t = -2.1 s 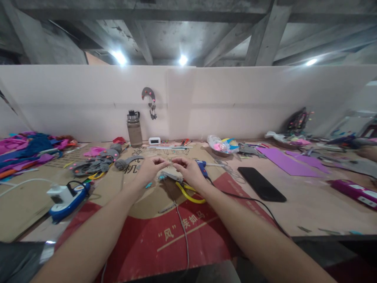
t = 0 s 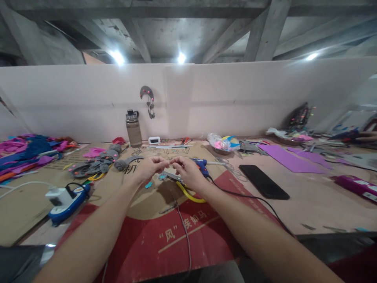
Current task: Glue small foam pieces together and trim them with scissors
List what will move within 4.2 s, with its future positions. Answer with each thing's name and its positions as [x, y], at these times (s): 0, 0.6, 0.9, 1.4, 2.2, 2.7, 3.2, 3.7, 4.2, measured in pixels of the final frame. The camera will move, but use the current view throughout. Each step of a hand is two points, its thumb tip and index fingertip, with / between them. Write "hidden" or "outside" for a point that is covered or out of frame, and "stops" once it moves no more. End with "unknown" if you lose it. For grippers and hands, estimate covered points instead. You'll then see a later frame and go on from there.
left hand: [169, 163]/[167, 166] [172, 167]/[170, 170] [172, 165]/[172, 169] [173, 166]/[174, 166] [175, 163]/[177, 165] [175, 165]/[175, 168] [174, 166]/[175, 169] [172, 163]/[172, 167] [173, 163]/[172, 167]
right hand: [174, 164]/[170, 165] [174, 167]/[173, 169] [178, 161]/[178, 164] [172, 162]/[175, 159] [173, 161]/[174, 162] [173, 162]/[176, 161] [172, 162]/[174, 164] stops

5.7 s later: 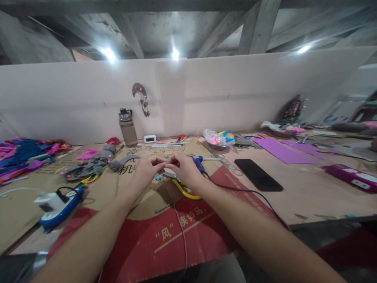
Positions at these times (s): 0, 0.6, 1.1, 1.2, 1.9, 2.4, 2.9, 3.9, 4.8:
right hand: [166, 165]/[169, 167] [172, 158]/[170, 161] [167, 164]/[166, 162] [167, 163]/[167, 164] [169, 162]/[166, 163] [168, 166]/[170, 167] [170, 158]/[170, 161] [166, 161]/[167, 153] [170, 161]/[168, 162]

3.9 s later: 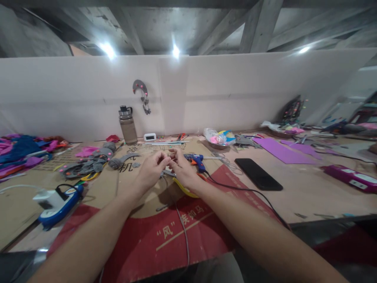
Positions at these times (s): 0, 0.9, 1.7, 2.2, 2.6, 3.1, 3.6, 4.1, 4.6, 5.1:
teal and gray foam star on a cord: [161, 175] [161, 175] [161, 175] [161, 175] [161, 175] [161, 175] [161, 175] [162, 175] [165, 167] [164, 155]
left hand: [171, 158]/[168, 164] [170, 160]/[169, 164] [171, 161]/[168, 163] [169, 159]/[169, 162] [170, 163]/[167, 168] [168, 160]/[168, 162] [156, 169]/[158, 172] [156, 178]/[160, 177] [160, 168]/[161, 167] [160, 158]/[159, 156]
right hand: [168, 159]/[168, 151] [171, 159]/[170, 160] [171, 161]/[170, 161] [172, 159]/[168, 157] [171, 164]/[169, 165] [177, 158]/[173, 159] [169, 169]/[170, 170] [169, 177]/[169, 180] [178, 162]/[174, 162] [174, 168]/[169, 167]

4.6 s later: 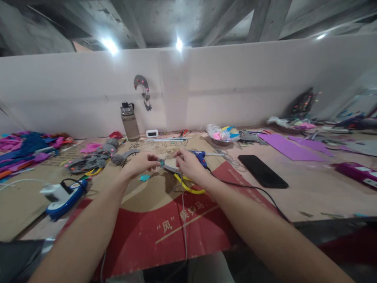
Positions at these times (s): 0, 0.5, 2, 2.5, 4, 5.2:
blue hot glue gun: [200, 156] [200, 156] [200, 156] [200, 156] [193, 138] [173, 144]
teal and gray foam star on a cord: [162, 163] [160, 151] [171, 154] [157, 148] [142, 143] [149, 145]
left hand: [161, 164]/[161, 164] [161, 154]/[159, 152] [169, 153]/[170, 153] [157, 147]/[157, 147] [147, 143]/[146, 144] [152, 145]/[152, 146]
right hand: [179, 158]/[175, 158] [175, 164]/[169, 163] [173, 150]/[173, 158] [165, 162]/[164, 172] [191, 148]/[189, 143] [173, 156]/[171, 151]

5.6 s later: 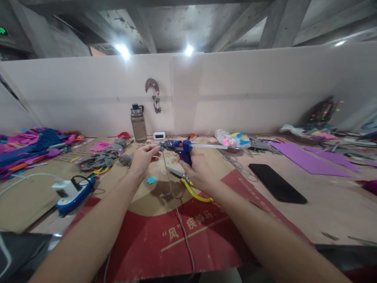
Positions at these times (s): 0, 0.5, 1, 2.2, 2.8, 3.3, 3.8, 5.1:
blue hot glue gun: [184, 148] [184, 148] [189, 145] [207, 166] stops
teal and gray foam star on a cord: [163, 147] [163, 147] [159, 145] [173, 151] [176, 153] [175, 155] [173, 156] [174, 160]
left hand: [162, 147]/[160, 148] [162, 147]/[161, 148] [158, 145]/[157, 145] [173, 152]/[173, 151] [176, 156]/[177, 152] [174, 154]/[174, 154] [174, 155]/[173, 156] [176, 160]/[174, 161]
right hand: [182, 160]/[180, 151] [182, 160]/[180, 150] [187, 156]/[184, 153] [178, 152]/[177, 155] [180, 151]/[180, 155] [179, 152]/[180, 158] [177, 155]/[179, 158] [177, 158]/[176, 159]

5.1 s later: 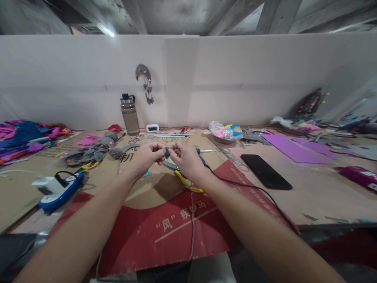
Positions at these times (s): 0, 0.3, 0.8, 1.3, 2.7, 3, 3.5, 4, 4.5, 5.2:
blue hot glue gun: [199, 153] [199, 153] [199, 153] [199, 153] [191, 153] [191, 151] [183, 133] [177, 139] stops
teal and gray foam star on a cord: [167, 153] [168, 154] [168, 157] [166, 153] [150, 137] [151, 138] stops
left hand: [169, 152]/[167, 153] [166, 149]/[169, 153] [168, 156]/[169, 157] [166, 154]/[165, 154] [149, 135]/[149, 137] [149, 136]/[149, 137] [149, 137]/[147, 139] [152, 138]/[149, 141] stops
right hand: [170, 150]/[169, 152] [173, 151]/[173, 155] [171, 155]/[171, 157] [170, 153]/[169, 152] [193, 158]/[199, 160] [191, 156]/[194, 157] [181, 146]/[179, 142] [176, 151]/[174, 143] stops

